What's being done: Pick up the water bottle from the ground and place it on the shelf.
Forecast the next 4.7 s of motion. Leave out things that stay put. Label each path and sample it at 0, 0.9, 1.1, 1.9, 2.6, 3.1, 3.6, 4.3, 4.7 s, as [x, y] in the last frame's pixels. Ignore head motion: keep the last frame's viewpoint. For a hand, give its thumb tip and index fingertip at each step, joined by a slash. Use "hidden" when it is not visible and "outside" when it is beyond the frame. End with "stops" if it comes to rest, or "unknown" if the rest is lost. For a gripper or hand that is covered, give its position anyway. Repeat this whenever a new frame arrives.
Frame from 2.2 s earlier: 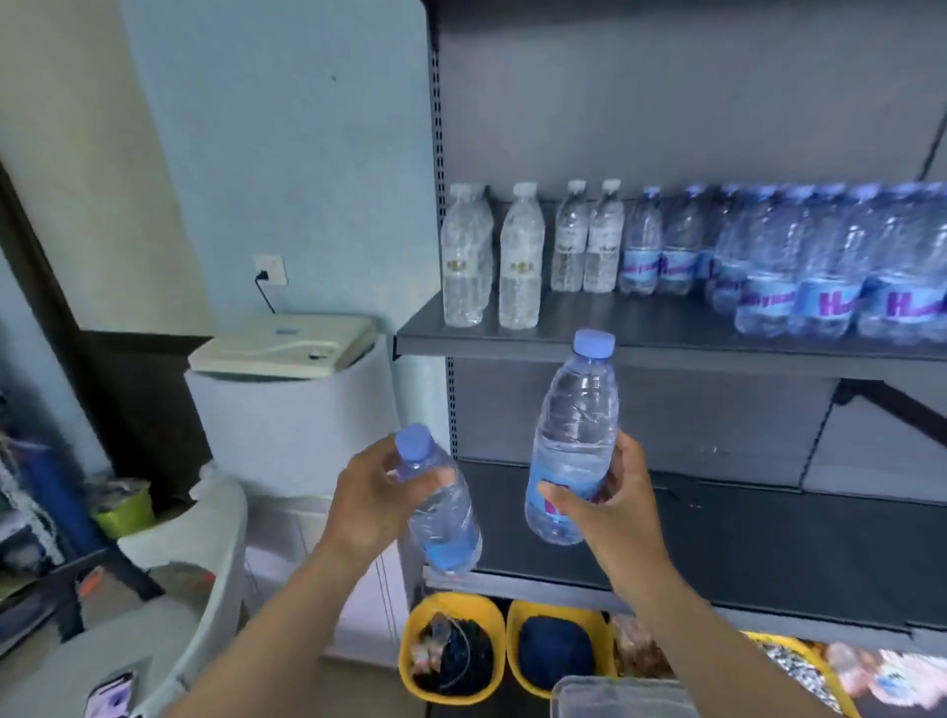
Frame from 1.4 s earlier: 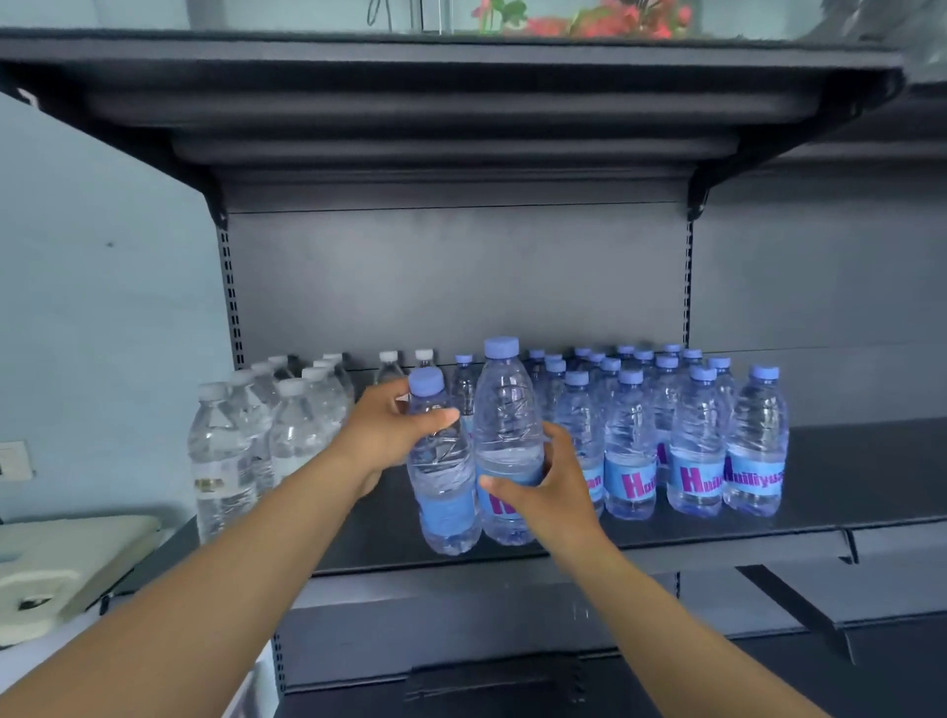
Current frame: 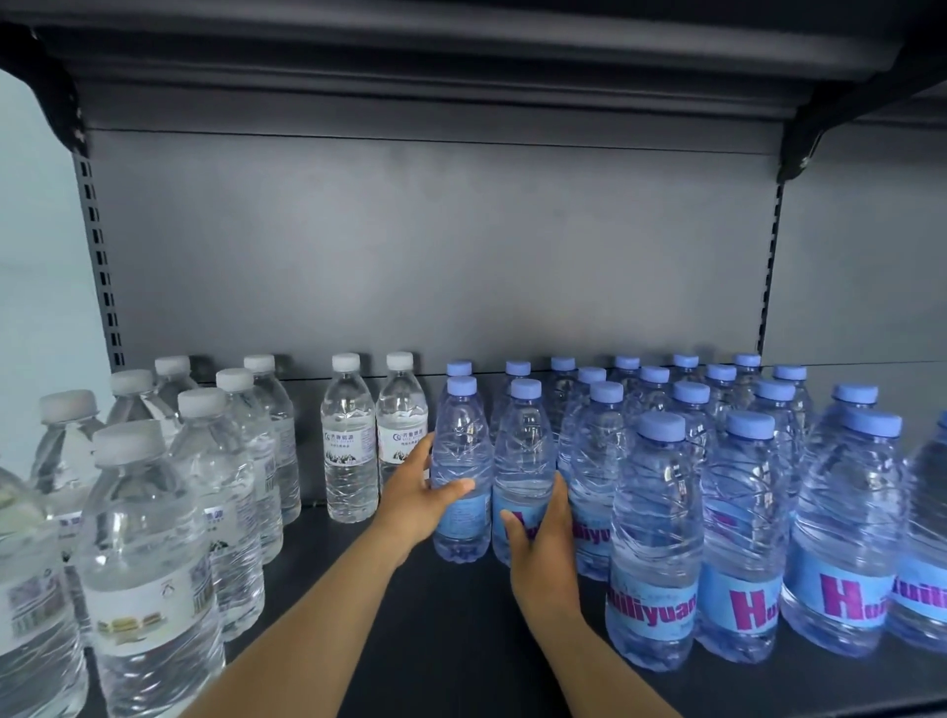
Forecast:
left hand: [474, 480]/[457, 431] [474, 475]/[456, 427] [474, 475]/[455, 428] [476, 473]/[455, 424] [404, 627]/[386, 515] outside unknown
right hand: [507, 510]/[551, 467] [514, 500]/[559, 457] [513, 500]/[558, 461] [516, 503]/[559, 465] [491, 626]/[515, 534] outside unknown

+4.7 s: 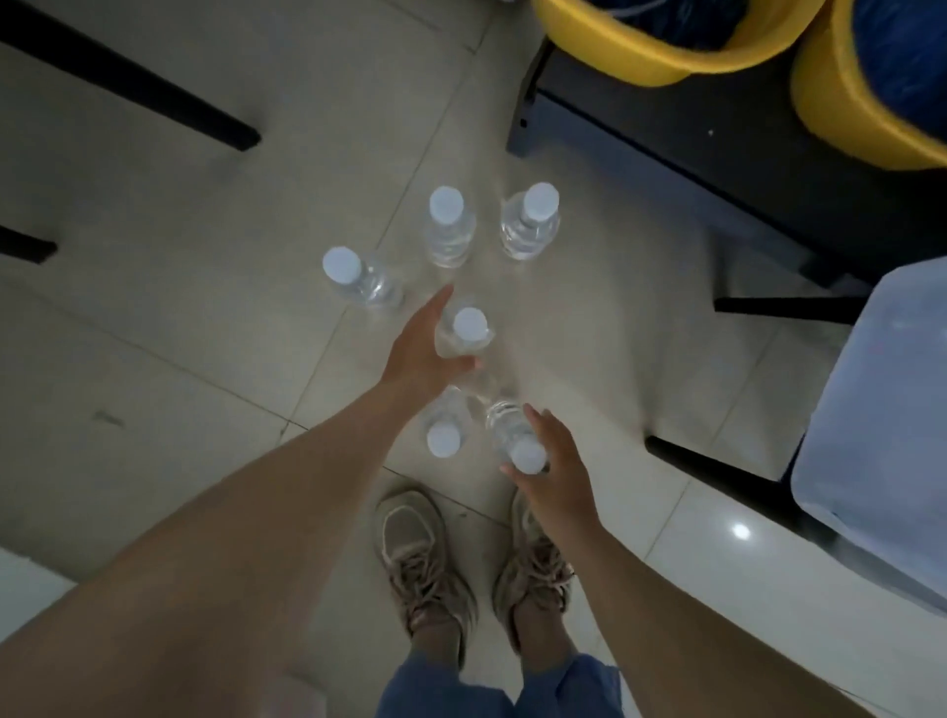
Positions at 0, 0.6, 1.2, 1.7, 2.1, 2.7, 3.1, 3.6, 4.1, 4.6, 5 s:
white-capped bottle with black-and-white label: [465, 336] [451, 301] hidden hidden hidden hidden hidden hidden hidden hidden hidden
white-capped bottle with black-and-white label: [516, 437] [559, 368] hidden hidden hidden hidden hidden hidden hidden hidden hidden
left hand: [483, 361]/[446, 286] [474, 313]/[449, 265] unknown
right hand: [500, 463]/[523, 405] [561, 357]/[584, 332] unknown

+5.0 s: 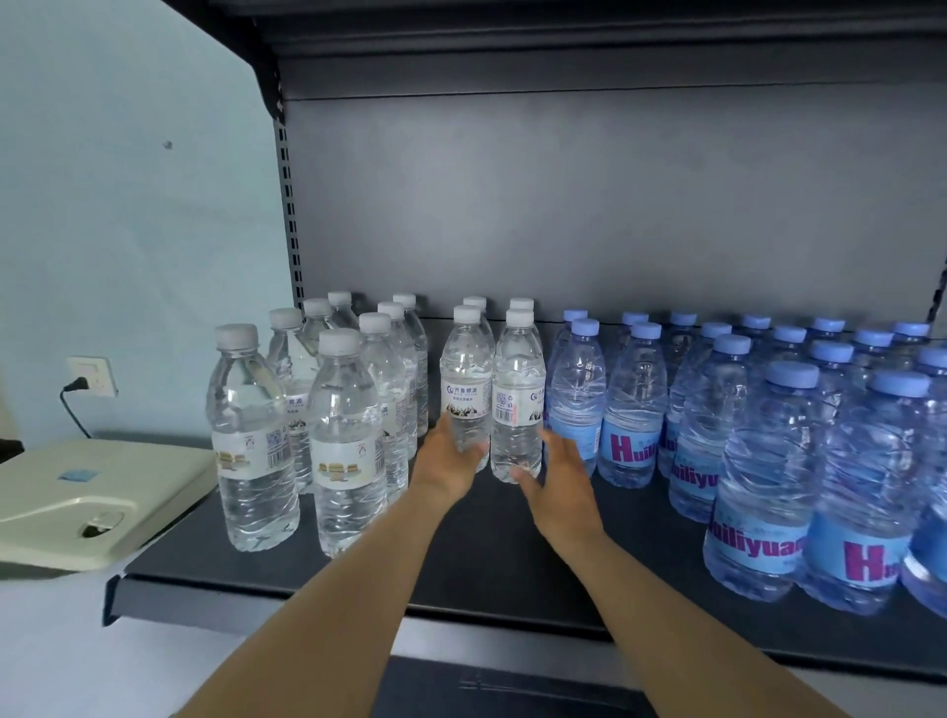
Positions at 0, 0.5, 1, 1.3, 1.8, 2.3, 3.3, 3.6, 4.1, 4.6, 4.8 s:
white-capped bottle with black-and-white label: outside outside outside outside outside outside outside outside outside [478, 479] [480, 453]
white-capped bottle with white-and-gold label: outside outside outside outside outside outside outside outside outside [607, 478] [566, 459]
left hand: [487, 437]/[464, 406] [430, 606]/[425, 531] outside outside outside outside outside outside outside [523, 383]/[481, 336] [524, 386]/[488, 344]
right hand: [517, 468]/[534, 425] [500, 598]/[521, 520] outside outside outside outside outside outside outside [597, 373]/[587, 368] [554, 366]/[549, 359]

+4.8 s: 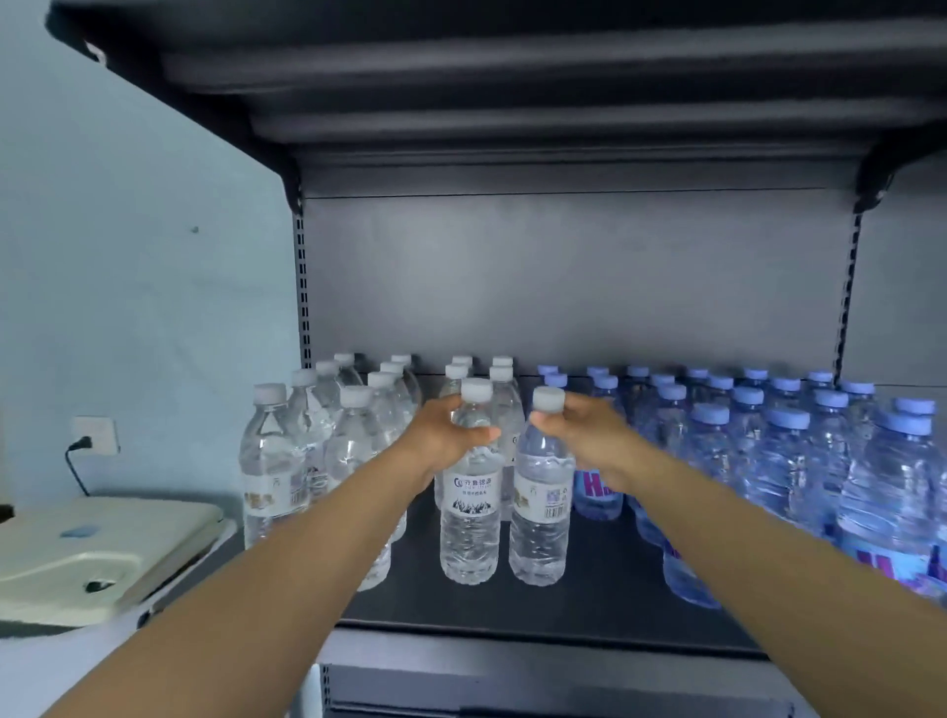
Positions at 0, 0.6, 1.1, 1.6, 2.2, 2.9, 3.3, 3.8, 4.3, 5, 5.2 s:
white-capped bottle with black-and-white label: [472, 483] [457, 471] [452, 462] [453, 457] [453, 440] stops
white-capped bottle with white-and-gold label: [542, 487] [533, 478] [515, 470] [505, 462] [501, 450] stops
left hand: [506, 426]/[476, 394] [486, 502]/[461, 454] [468, 489]/[446, 449] [467, 485]/[442, 444] [446, 618]/[434, 544] outside outside outside outside outside outside
right hand: [529, 410]/[525, 405] [512, 515]/[539, 476] [499, 518]/[521, 470] [495, 510]/[512, 468] [493, 588]/[508, 520] outside outside outside outside outside outside

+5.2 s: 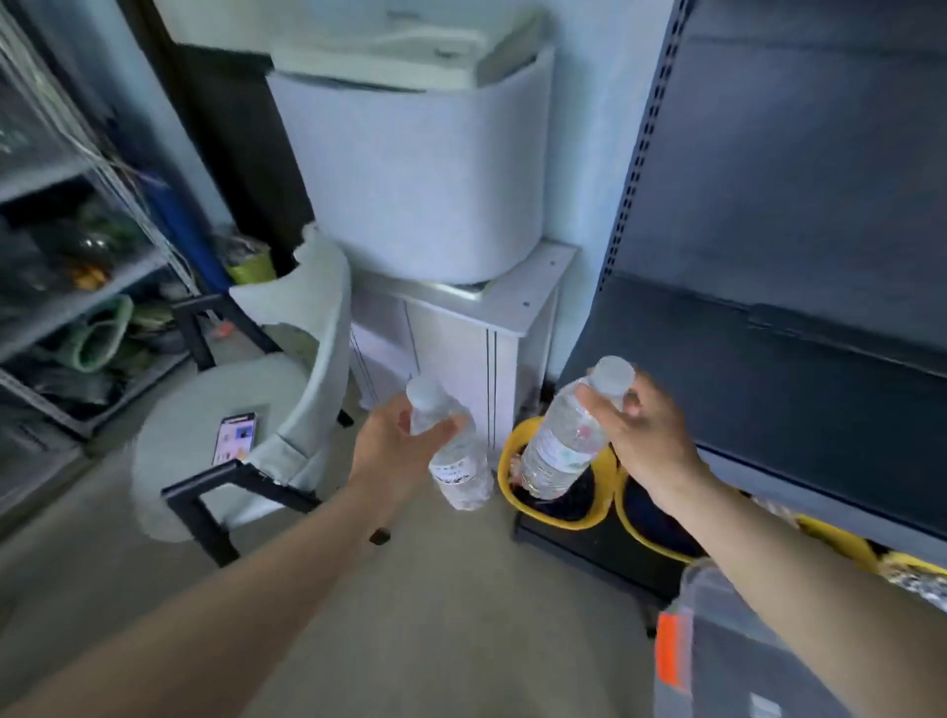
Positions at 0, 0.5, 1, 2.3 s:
white-capped bottle with black-and-white label: [450, 446] hidden hidden outside
white-capped bottle with white-and-gold label: [573, 431] hidden hidden outside

